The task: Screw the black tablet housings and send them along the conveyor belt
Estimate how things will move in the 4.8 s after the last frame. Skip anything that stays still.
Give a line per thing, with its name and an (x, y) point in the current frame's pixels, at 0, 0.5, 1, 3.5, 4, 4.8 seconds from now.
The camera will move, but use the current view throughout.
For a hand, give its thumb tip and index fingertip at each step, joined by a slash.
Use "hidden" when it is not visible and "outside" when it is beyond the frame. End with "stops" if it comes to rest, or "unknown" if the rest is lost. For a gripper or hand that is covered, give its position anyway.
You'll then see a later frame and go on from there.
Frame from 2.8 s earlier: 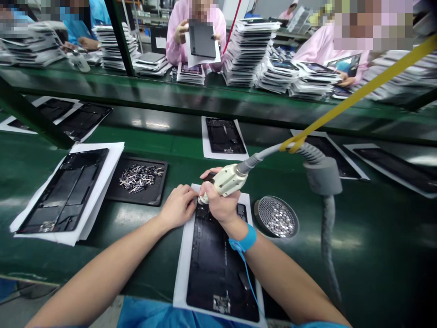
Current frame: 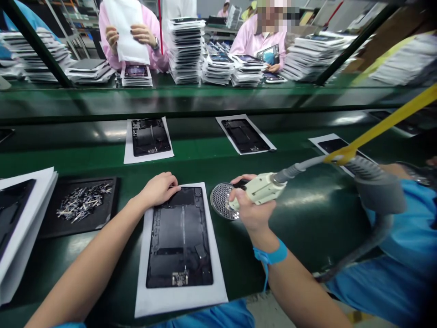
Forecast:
cream electric screwdriver: (263, 190) (262, 189) (214, 214) hidden (270, 168) (269, 171)
black tablet housing on white sheet: (179, 235) (179, 237) (177, 204) (257, 136) stops
black tablet housing on white sheet: (150, 137) (150, 137) (150, 137) (107, 138) (99, 136) (186, 252)
left hand: (179, 186)/(174, 189) (178, 187)/(174, 190) (164, 181)/(163, 179) (131, 158)/(135, 157) (111, 156)/(116, 157) (211, 308)/(208, 306)
right hand: (235, 189)/(244, 180) (235, 189)/(245, 180) (190, 221)/(194, 203) unknown

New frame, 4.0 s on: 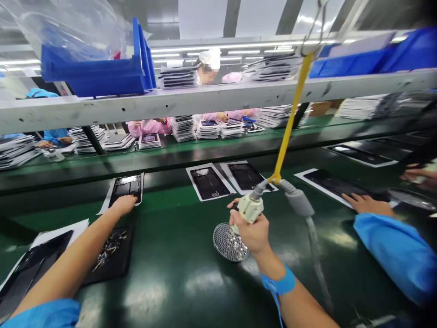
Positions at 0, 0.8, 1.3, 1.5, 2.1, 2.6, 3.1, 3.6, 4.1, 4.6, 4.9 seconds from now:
cream electric screwdriver: (250, 209) (251, 212) (250, 216) (251, 215) (255, 215) (253, 216) (249, 223) (250, 222) (250, 221) (250, 221) (189, 220)
black tablet housing on white sheet: (126, 190) (195, 301) (194, 306) (194, 306) (195, 297) (196, 297) (195, 299) (195, 294) (195, 295) (196, 295) (197, 304)
left hand: (131, 204)/(135, 205) outside (114, 255)/(118, 260) (116, 253)/(119, 255) (164, 250)/(166, 252) (163, 249)/(167, 249) (162, 256)/(168, 249) (165, 248)/(170, 245) (166, 249)/(170, 245) (167, 248)/(171, 244) (173, 253)/(174, 242)
right hand: (231, 210)/(233, 207) (230, 215)/(234, 209) (230, 218)/(233, 212) (231, 218)/(235, 213) (233, 218)/(236, 212) (232, 220)/(235, 214) (227, 225)/(230, 218) (230, 223)/(235, 216) (231, 221)/(236, 215) (228, 220)/(233, 214) (174, 227)/(177, 218)

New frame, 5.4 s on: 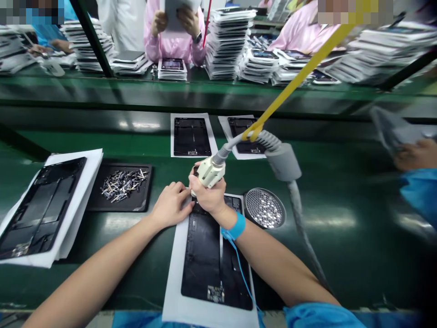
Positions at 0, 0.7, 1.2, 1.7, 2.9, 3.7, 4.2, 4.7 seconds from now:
cream electric screwdriver: (210, 172) (321, 197) (323, 198) (318, 198) (265, 266) (320, 216) (319, 216) (331, 215)
black tablet housing on white sheet: (214, 251) (229, 253) (231, 216) (234, 218) (213, 226) (109, 114) (100, 123) (100, 123)
black tablet housing on white sheet: (191, 137) (191, 137) (191, 137) (191, 137) (191, 137) (191, 137) (151, 127) (148, 126)
left hand: (190, 202)/(190, 197) (211, 197)/(208, 198) (209, 172)/(207, 175) (209, 172)/(208, 173) (190, 223)/(184, 224) (87, 121)/(87, 128) (144, 152)/(147, 151) (140, 151)/(141, 154)
right hand: (187, 177)/(193, 170) (283, 189)/(298, 182) (282, 192)/(296, 185) (280, 192)/(294, 184) (228, 261)/(232, 241) (285, 211)/(283, 200) (287, 207)/(287, 195) (290, 208)/(283, 197)

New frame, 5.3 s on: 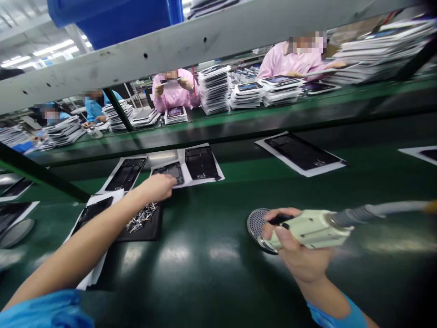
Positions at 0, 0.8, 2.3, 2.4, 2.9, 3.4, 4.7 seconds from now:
cream electric screwdriver: (311, 230) (308, 226) (313, 226) (316, 223) (309, 222) (304, 220) (312, 214)
black tablet housing on white sheet: (169, 174) (221, 284) (217, 273) (217, 272) (223, 269) (219, 270) (220, 261)
left hand: (168, 190)/(171, 191) (155, 230)/(161, 235) (182, 230)/(187, 226) (179, 234)/(188, 225) (189, 230)/(195, 217) (195, 230)/(196, 219) (211, 209)/(208, 212)
right hand: (274, 224)/(279, 215) (271, 223)/(275, 216) (276, 220)/(282, 213) (277, 219)/(284, 211) (272, 219)/(281, 211) (264, 214)/(272, 206) (276, 208)/(286, 200)

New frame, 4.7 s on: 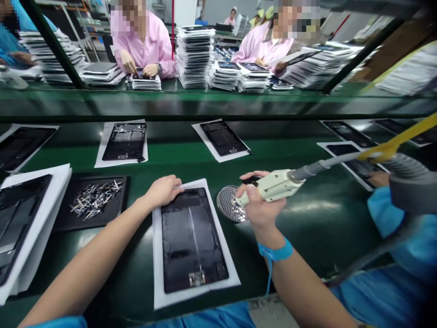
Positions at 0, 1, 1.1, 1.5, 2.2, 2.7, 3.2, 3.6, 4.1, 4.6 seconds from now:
cream electric screwdriver: (274, 187) (272, 195) (273, 195) (230, 213) (239, 215) (265, 203) (268, 202) (277, 203) (296, 197) (291, 195)
black tablet housing on white sheet: (192, 237) (196, 198) (196, 199) (184, 203) (175, 211) (125, 135) (116, 136) stops
black tablet housing on white sheet: (223, 138) (223, 138) (223, 138) (223, 138) (223, 138) (223, 138) (198, 131) (198, 133) (194, 249) (194, 252)
left hand: (182, 187)/(179, 191) (184, 165)/(182, 166) (182, 164)/(180, 158) (169, 209)/(157, 218) (159, 212)/(159, 212) (112, 146)/(116, 147) (189, 159)/(189, 156) (195, 158)/(197, 160) (189, 307)/(184, 307) (90, 214)/(96, 220)
right hand: (246, 183)/(254, 175) (244, 194)/(253, 184) (248, 193)/(257, 184) (205, 219)/(208, 202) (212, 217)/(215, 203) (235, 202)/(238, 193) (239, 200)/(242, 190) (246, 198)/(251, 190) (259, 193)/(266, 186) (254, 192)/(260, 185)

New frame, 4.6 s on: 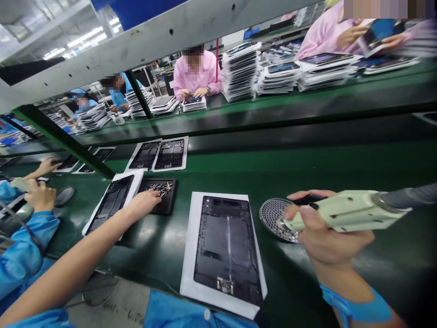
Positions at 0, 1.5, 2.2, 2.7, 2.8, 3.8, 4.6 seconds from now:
cream electric screwdriver: (352, 210) (334, 209) (324, 214) (272, 192) (244, 186) (219, 176) (334, 216)
black tablet housing on white sheet: (226, 246) (225, 240) (225, 241) (222, 241) (222, 242) (218, 246) (225, 214)
left hand: (153, 202)/(156, 208) (203, 204)/(205, 202) (202, 206)/(207, 199) (202, 204)/(206, 199) (202, 206)/(206, 199) (202, 208)/(207, 200) (224, 178)/(221, 181)
right hand: (297, 202)/(308, 196) (292, 203)/(301, 196) (284, 208)/(293, 201) (243, 191)/(249, 183) (221, 188)/(227, 180) (203, 179)/(207, 171) (293, 209)/(306, 200)

